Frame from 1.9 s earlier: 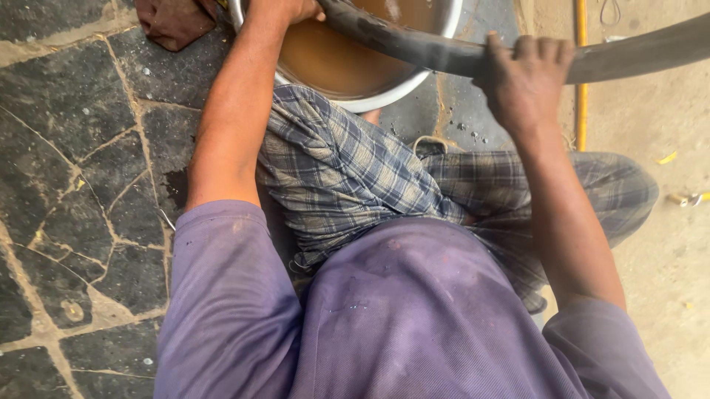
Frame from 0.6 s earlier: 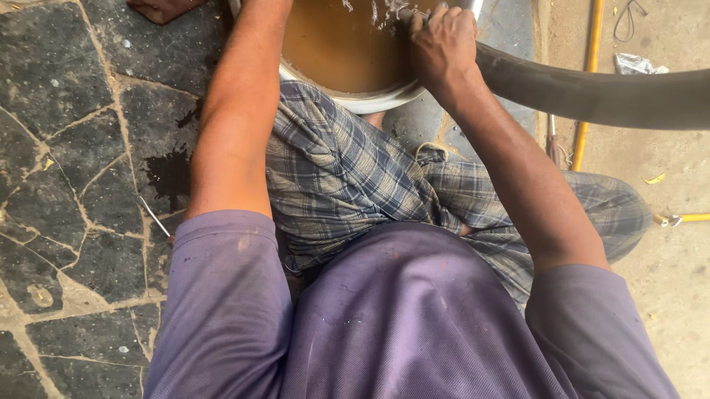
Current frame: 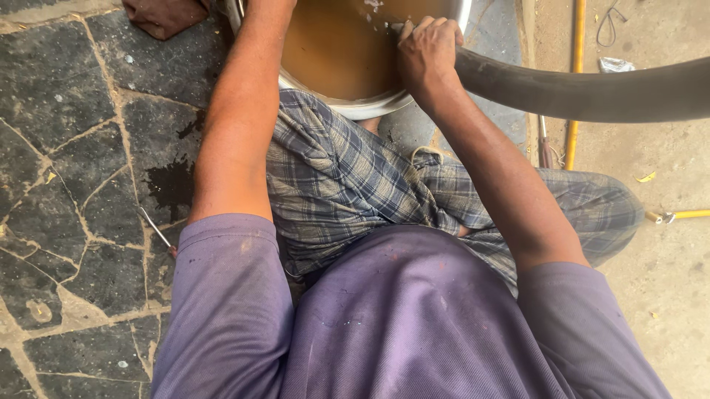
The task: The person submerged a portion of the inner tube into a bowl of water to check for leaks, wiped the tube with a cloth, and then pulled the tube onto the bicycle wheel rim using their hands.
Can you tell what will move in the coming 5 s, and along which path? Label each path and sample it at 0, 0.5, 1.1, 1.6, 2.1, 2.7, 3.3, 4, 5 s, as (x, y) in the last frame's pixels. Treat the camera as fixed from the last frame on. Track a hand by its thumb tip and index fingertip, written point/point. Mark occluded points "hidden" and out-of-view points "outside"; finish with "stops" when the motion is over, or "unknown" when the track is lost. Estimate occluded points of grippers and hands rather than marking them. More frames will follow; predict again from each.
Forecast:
black bicycle inner tube: (505, 84) (473, 88) (460, 81) (465, 90) (512, 148) (560, 98) (543, 113) (543, 95) (527, 77)
round steel bowl: (346, 35) (346, 35) (346, 35) (346, 35) (346, 35) (313, 17) (310, 27) (277, 23) (157, 78)
right hand: (414, 48)/(413, 18) (401, 83)/(406, 35) (438, 141)/(441, 121) (480, 128)/(477, 101) (590, 164)/(580, 143) (700, 125)/outside (642, 125)/(638, 116) (647, 122)/(656, 99) (620, 103)/(634, 89)

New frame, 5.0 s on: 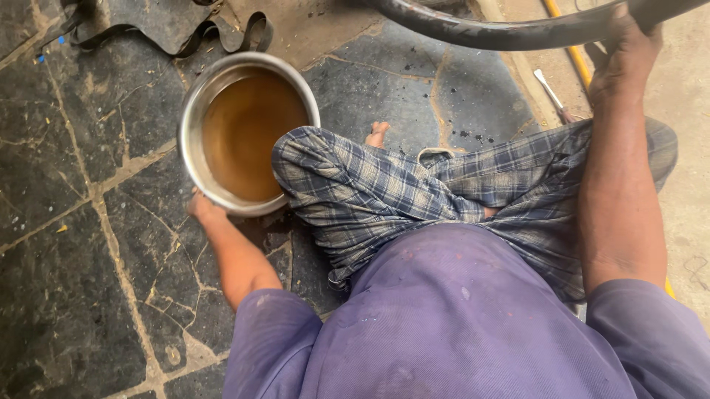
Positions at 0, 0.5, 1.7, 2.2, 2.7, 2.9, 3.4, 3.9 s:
black bicycle inner tube: (521, 35) (524, 44) (500, 50) stops
round steel bowl: (248, 133) (229, 156) (209, 156) stops
left hand: (195, 179)/(201, 178) (183, 205)/(189, 207) (223, 196)/(212, 189) (234, 220)/(232, 213) (248, 214)/(245, 207) (273, 197)/(272, 190) (345, 77)/(341, 71) (400, 93)/(401, 80)
right hand: (620, 12)/outside (609, 25)/(621, 20) (511, 127)/(553, 134) (499, 104)/(543, 105) (509, 115)/(534, 120) (509, 118)/(535, 123) (507, 118)/(532, 119) (507, 105)/(530, 102)

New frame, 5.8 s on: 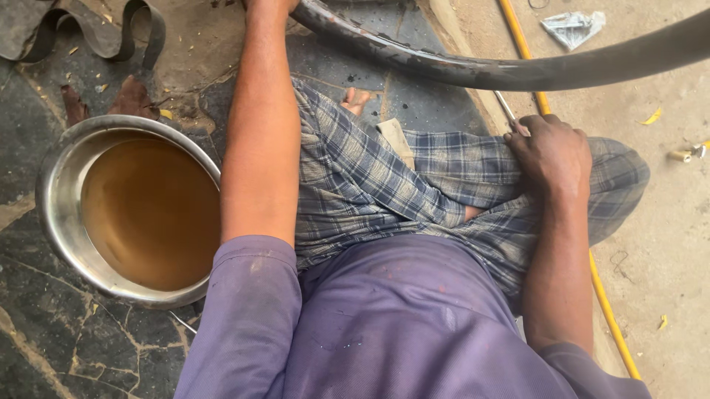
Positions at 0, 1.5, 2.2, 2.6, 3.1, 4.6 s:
right hand: (509, 138)/(522, 126) (487, 141)/(499, 130) (488, 140)/(499, 130) (486, 139)/(500, 129) (488, 139)/(499, 130) outside

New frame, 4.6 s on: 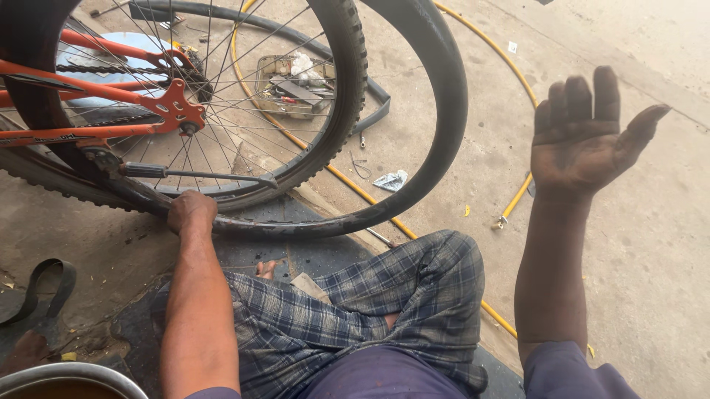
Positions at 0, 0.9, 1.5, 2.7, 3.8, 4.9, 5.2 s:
black bicycle inner tube: (346, 223) (350, 224) (360, 216) (370, 218) (357, 217) (348, 215) (357, 213)
yellow air hose with brass fitting: (511, 206) (511, 206) (511, 206) (540, 204) hidden outside (583, 353)
left hand: (202, 200)/(195, 205) (207, 198)/(198, 201) (206, 189)/(201, 193) (192, 194)/(188, 201) (184, 203)/(179, 211) (199, 208)/(185, 211) (208, 203)/(197, 204)
right hand: (660, 120)/(598, 90) (605, 99)/(543, 74) (515, 178)/(494, 170) (504, 219)/(515, 219) (679, 243)/(678, 244) outside (571, 346)/(572, 331)

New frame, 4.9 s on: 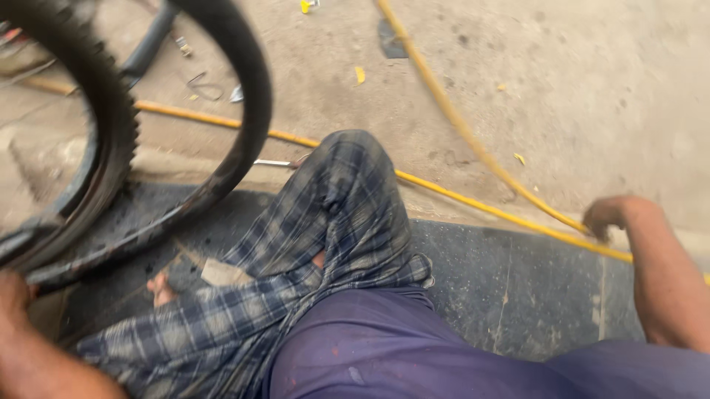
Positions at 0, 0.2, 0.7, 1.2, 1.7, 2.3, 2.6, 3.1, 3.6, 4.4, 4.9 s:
black bicycle inner tube: (211, 191) (211, 188) (218, 172) (201, 167) (198, 180) (129, 251) stops
yellow air hose with brass fitting: (566, 219) (516, 198) stops
metal hose clamp with yellow key: (307, 6) (307, 6) outside outside outside (214, 154) (198, 195) (214, 197) (215, 198) (226, 195) (236, 198)
left hand: (47, 270)/(36, 281) (50, 262)/(41, 268) (29, 271)/(22, 271) (42, 250)/(41, 261) (56, 242)/(53, 252) (45, 223)/(38, 233) (194, 195)/(214, 197) (217, 199)/(221, 198) (221, 199)/(221, 192) (231, 201)/(226, 193) (231, 201)/(225, 192)
right hand: (578, 230)/(563, 223) (513, 174)/(512, 156) (318, 52)/(318, 33) (292, 54)/(303, 43) outside (234, 149)/(213, 122) (217, 207)/(199, 167) (224, 188)/(229, 185) (229, 204)/(218, 185) (229, 179)/(236, 183) (236, 179)/(245, 193)

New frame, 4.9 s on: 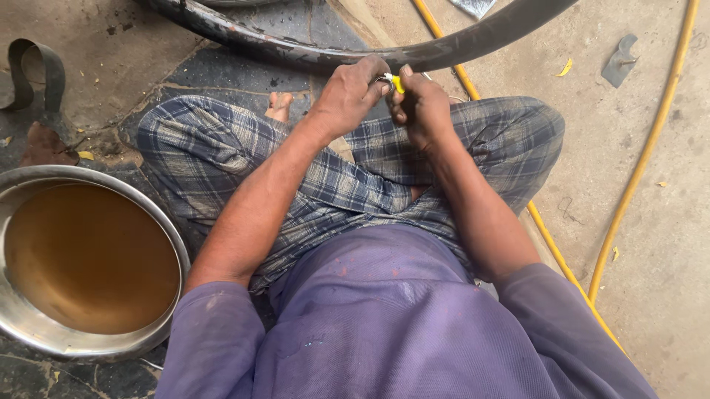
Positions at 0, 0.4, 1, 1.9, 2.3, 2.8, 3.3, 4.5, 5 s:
yellow air hose with brass fitting: (595, 286) (595, 286) (595, 286) (625, 262) (639, 250) outside (548, 117) (489, 90) (480, 87)
metal hose clamp with yellow key: (393, 82) (393, 77) (402, 72) (385, 58) (394, 58) (478, 184) (432, 138) (400, 101) (387, 94)
left hand: (386, 81)/(387, 68) (395, 94)/(395, 69) (401, 85)/(395, 71) (377, 67)/(383, 53) (385, 62)/(387, 56) (476, 165)/(482, 163) (440, 114)/(449, 116) (407, 112)/(403, 87) (399, 100)/(392, 80)
right hand: (404, 65)/(396, 85) (412, 58)/(402, 83) (415, 71)/(413, 76) (572, 261)/(586, 264) (589, 243)/(585, 248) (598, 146)/(583, 136) (486, 116)/(478, 108) (444, 87)/(440, 80) (435, 86)/(435, 79)

